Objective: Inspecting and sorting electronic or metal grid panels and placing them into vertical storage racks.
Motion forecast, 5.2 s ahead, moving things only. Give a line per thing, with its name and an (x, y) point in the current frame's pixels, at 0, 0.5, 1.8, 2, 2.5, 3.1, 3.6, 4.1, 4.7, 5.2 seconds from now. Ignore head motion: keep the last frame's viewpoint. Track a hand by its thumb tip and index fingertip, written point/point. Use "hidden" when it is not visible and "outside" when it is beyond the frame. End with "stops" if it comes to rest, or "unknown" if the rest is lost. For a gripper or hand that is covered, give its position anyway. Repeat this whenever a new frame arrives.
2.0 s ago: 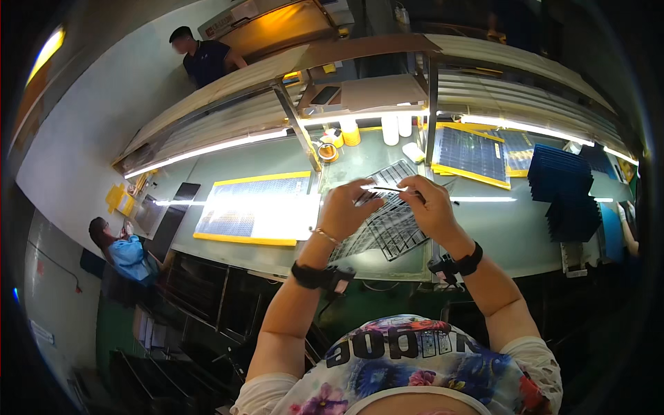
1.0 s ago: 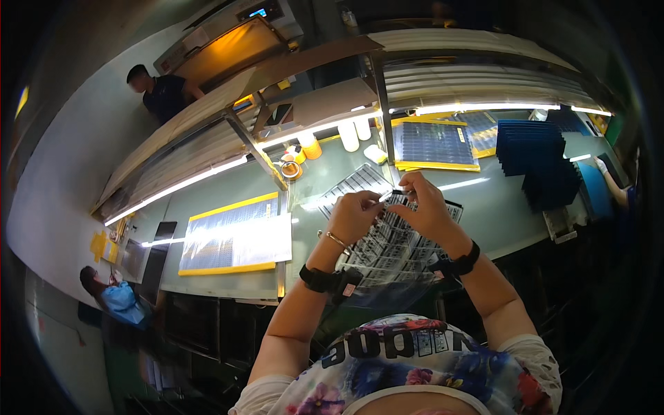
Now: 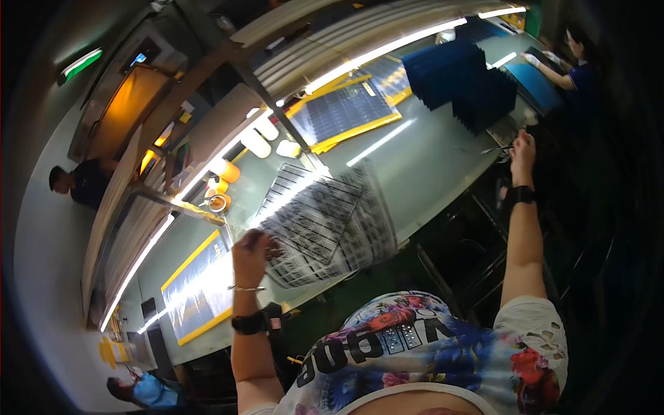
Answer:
clear sheet with black grid print: (330, 226) (260, 181) (243, 238) stops
clear sheet with black stripes: (306, 213) (306, 213) (306, 213) (306, 213) (319, 208) (345, 200) (378, 190) (377, 203) (302, 202) (260, 183)
thin black edge strip: hidden hidden hidden hidden hidden hidden hidden (379, 162) (472, 172) (345, 182)
left hand: (267, 236)/(269, 237) (200, 241)/(200, 232) (315, 280)/(299, 251) (341, 293)/(339, 262) (328, 243)/(330, 241) (324, 186)/(324, 191) (344, 188)/(344, 184) (349, 190)/(352, 193) (236, 189)/(243, 185) (186, 233)/(185, 225)
right hand: (520, 132)/(518, 134) (486, 211)/(482, 213) (463, 202)/(472, 198) (359, 268)/(349, 241) (343, 233)/(342, 233) (329, 180)/(331, 179) (339, 177)/(345, 173) (391, 128)/(390, 131) (493, 149)/(488, 149) (346, 164)/(340, 171)

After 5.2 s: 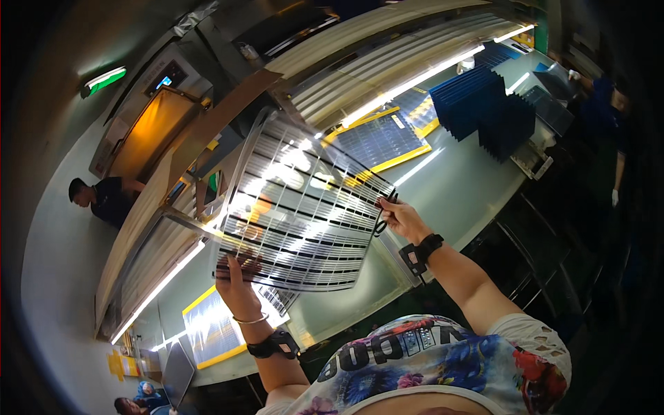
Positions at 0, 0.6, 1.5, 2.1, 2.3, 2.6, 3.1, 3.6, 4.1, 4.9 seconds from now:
clear sheet with black grid print: (272, 295) (272, 295) (272, 295) (272, 295) (272, 295) (272, 295) (272, 295) (255, 254) (285, 264) (339, 257)
clear sheet with black stripes: (301, 213) (335, 228) (388, 231) (403, 230) (416, 225) (363, 254) (266, 254) (292, 259) (273, 264) (278, 248)
thin black edge strip: (385, 213) (362, 211) (384, 204) (424, 186) (474, 186) (539, 210) hidden hidden hidden hidden
left hand: (229, 261)/(226, 253) (336, 219)/(335, 217) (372, 220)/(373, 222) (376, 222)/(377, 228) (356, 230)/(362, 237) (276, 244)/(283, 249) (253, 308)/(261, 304) (292, 317)/(294, 309) (292, 317)/(295, 309) (282, 284)/(286, 286)
right hand: (386, 195)/(380, 202) (356, 208)/(350, 204) (370, 206)/(379, 200) (449, 154)/(449, 159) (513, 155)/(514, 156) (550, 195)/(546, 197) (488, 230)/(483, 233) (384, 210)/(383, 207) (330, 232)/(333, 233) (393, 240)/(385, 236)

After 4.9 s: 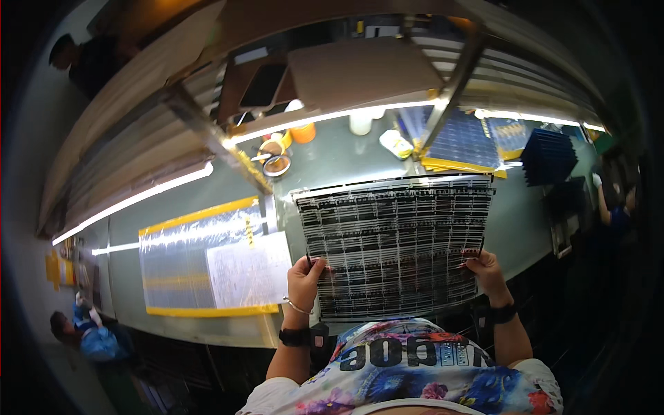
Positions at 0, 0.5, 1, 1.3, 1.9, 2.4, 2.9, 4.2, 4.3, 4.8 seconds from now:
clear sheet with black grid print: (394, 247) (430, 241) (491, 229) (493, 246) (490, 236) (495, 235) (500, 249) (511, 309) (507, 312) (507, 300)
clear sheet with black stripes: (394, 247) (431, 241) (486, 230) (492, 246) (483, 240) (492, 237) (490, 253) (509, 309) (506, 312) (507, 300)
yellow-edged plastic sleeve of panels: (462, 143) (462, 143) (462, 143) (462, 143) (452, 125) (469, 139) (462, 139) (477, 183) (486, 186) (473, 175)
left hand: (321, 260)/(324, 263) (363, 251)/(364, 254) (439, 213)/(430, 207) (465, 181)/(470, 158) (441, 124)/(434, 132) (461, 157)/(480, 156) (469, 163)/(474, 155) (439, 219)/(447, 212) (462, 232)/(466, 222) (458, 216)/(458, 213)
right hand: (467, 261)/(462, 254) (490, 265)/(487, 256) (519, 261)/(515, 253) (518, 277)/(516, 271) (515, 266)/(512, 262) (522, 263)/(519, 258) (516, 281)/(514, 275) (519, 345)/(521, 339) (515, 350)/(517, 343) (516, 339)/(518, 332)

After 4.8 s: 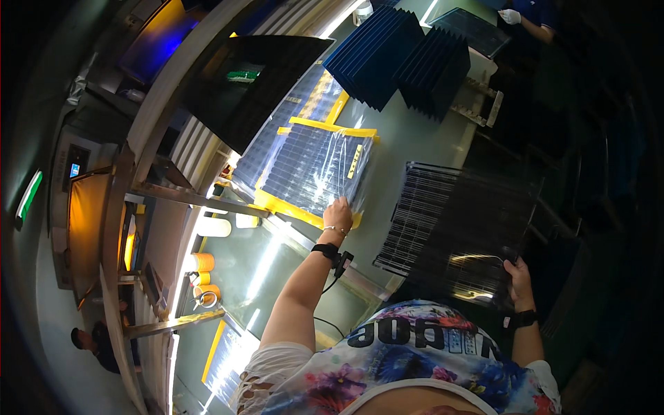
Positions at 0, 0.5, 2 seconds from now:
clear sheet with black grid print: (460, 233) (417, 216) hidden
clear sheet with black stripes: (460, 233) (417, 216) hidden
yellow-edged plastic sleeve of panels: (316, 171) (310, 173) (295, 170)
left hand: (345, 208)/(344, 206) (334, 216)/(330, 219) (320, 181)/(305, 171)
right hand: (505, 261)/(503, 251) (477, 224)/(472, 216) (322, 101)/(316, 105)

